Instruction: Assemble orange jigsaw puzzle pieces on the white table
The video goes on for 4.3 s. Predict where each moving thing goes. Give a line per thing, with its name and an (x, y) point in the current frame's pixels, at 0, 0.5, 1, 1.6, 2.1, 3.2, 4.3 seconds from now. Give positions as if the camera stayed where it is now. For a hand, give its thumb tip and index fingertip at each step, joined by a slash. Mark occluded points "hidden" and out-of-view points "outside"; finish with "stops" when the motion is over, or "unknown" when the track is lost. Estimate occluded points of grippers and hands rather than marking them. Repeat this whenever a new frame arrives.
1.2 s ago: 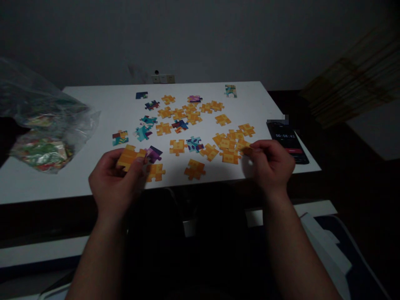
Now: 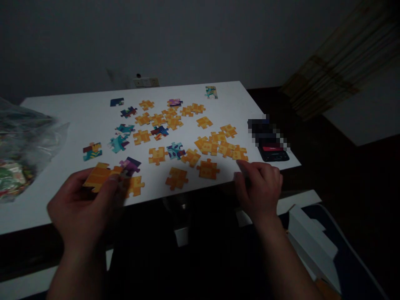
orange jigsaw piece with a straight edge: (100, 177) (98, 177) (100, 176) (103, 175) (105, 174) (119, 181) (123, 173)
orange jigsaw piece: (238, 153) (238, 153) (230, 151) hidden hidden (241, 158) (241, 158)
orange jigsaw piece: (227, 150) (227, 150) (227, 150) (225, 158) hidden (224, 163) (224, 163)
left hand: (119, 176)/(104, 170) (118, 179)/(101, 169) (121, 176)/(104, 169) (113, 176)/(108, 168) (112, 177)/(107, 166) (116, 181)/(120, 182) (121, 179)/(111, 179)
right hand: (238, 173)/(239, 165) (244, 182)/(243, 182) (232, 167)/(230, 156) (231, 155)/(230, 154) (221, 158)/(220, 158) (228, 185)/(226, 185) (228, 185)/(225, 184)

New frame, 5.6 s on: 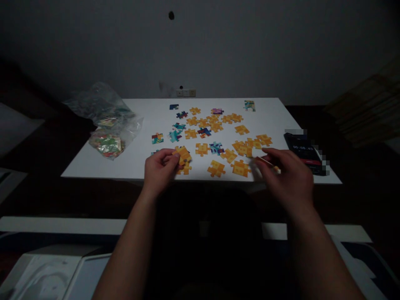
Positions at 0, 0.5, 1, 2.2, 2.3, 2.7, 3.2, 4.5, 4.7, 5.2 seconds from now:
orange jigsaw piece with a straight edge: (182, 155) (178, 155) (179, 154) (180, 153) (180, 154) (178, 151) (178, 151) (167, 145) stops
orange jigsaw piece: (266, 162) (184, 165) (184, 165) (185, 165) (185, 165) (184, 164) (183, 164) hidden hidden hidden
orange jigsaw piece: (185, 168) (185, 168) (185, 168) (185, 168) (185, 168) (185, 168) (185, 168) (185, 168) (183, 168) (189, 158)
left hand: (183, 155)/(178, 155) (178, 156)/(176, 157) (177, 153)/(176, 155) (178, 154)/(177, 156) (179, 154)/(177, 156) (180, 157)/(176, 158) (177, 155)/(177, 157) (171, 148)/(165, 150) stops
right hand: (254, 162)/(256, 152) (182, 164)/(191, 152) (179, 166)/(187, 156) (181, 167)/(191, 156) (181, 167)/(192, 156) (181, 164)/(190, 158) (181, 166)/(190, 159) (192, 169)/(184, 166) (188, 172)/(180, 168) (179, 164)/(182, 161)

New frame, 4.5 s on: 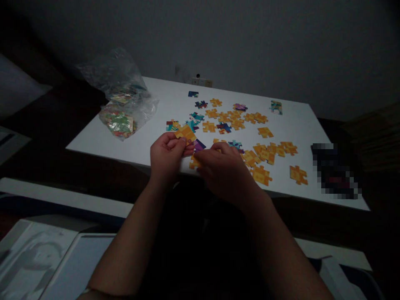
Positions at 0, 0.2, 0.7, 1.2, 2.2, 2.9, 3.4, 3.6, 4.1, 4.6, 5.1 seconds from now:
orange jigsaw piece with a straight edge: (186, 134) (185, 133) (184, 133) (188, 135) (188, 135) (189, 136) (188, 139) (196, 147) (214, 162) stops
orange jigsaw piece: (195, 163) (195, 162) (206, 153) (199, 148) (200, 148) (198, 147) (211, 162) (254, 164) (285, 154) (284, 154) (278, 154)
left hand: (189, 138)/(181, 140) (188, 138)/(181, 139) (188, 136)/(182, 138) (190, 139)/(186, 139) (191, 139)/(184, 138) (190, 139)/(185, 139) (190, 142)/(182, 139) (195, 151)/(190, 143) (207, 165)/(208, 155) (208, 162)/(209, 162) (233, 176)/(241, 165)
right hand: (208, 165)/(199, 160) (201, 168)/(194, 161) (197, 157)/(199, 155) (203, 148)/(205, 146) (202, 148)/(210, 151) (197, 148)/(209, 158) (211, 159)/(215, 157) (255, 168)/(259, 165) (292, 156)/(294, 154) (288, 156)/(289, 154) (279, 156)/(286, 157)

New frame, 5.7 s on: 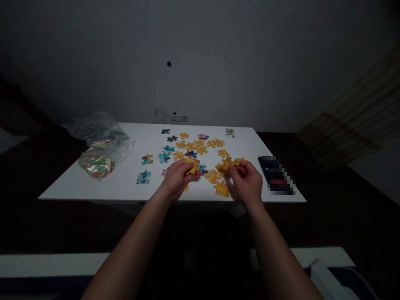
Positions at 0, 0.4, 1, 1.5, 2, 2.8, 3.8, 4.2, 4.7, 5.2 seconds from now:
orange jigsaw piece: (230, 165) (233, 160) (233, 162) (224, 166) (223, 177) hidden hidden hidden hidden hidden
orange jigsaw piece: (191, 166) (180, 160) (205, 180) (204, 187) (201, 185) stops
left hand: (195, 162)/(195, 164) (180, 157)/(183, 159) (206, 185)/(207, 175) (198, 185)/(200, 183) (149, 183)/(144, 159) (150, 172)/(147, 159) (145, 160)/(150, 153) (143, 159)/(150, 153) (142, 159)/(147, 151) (141, 156)/(143, 149)
right hand: (228, 165)/(233, 166) (233, 162)/(239, 155) (235, 162)/(240, 162) (225, 165)/(230, 165) (226, 172)/(222, 171) unknown

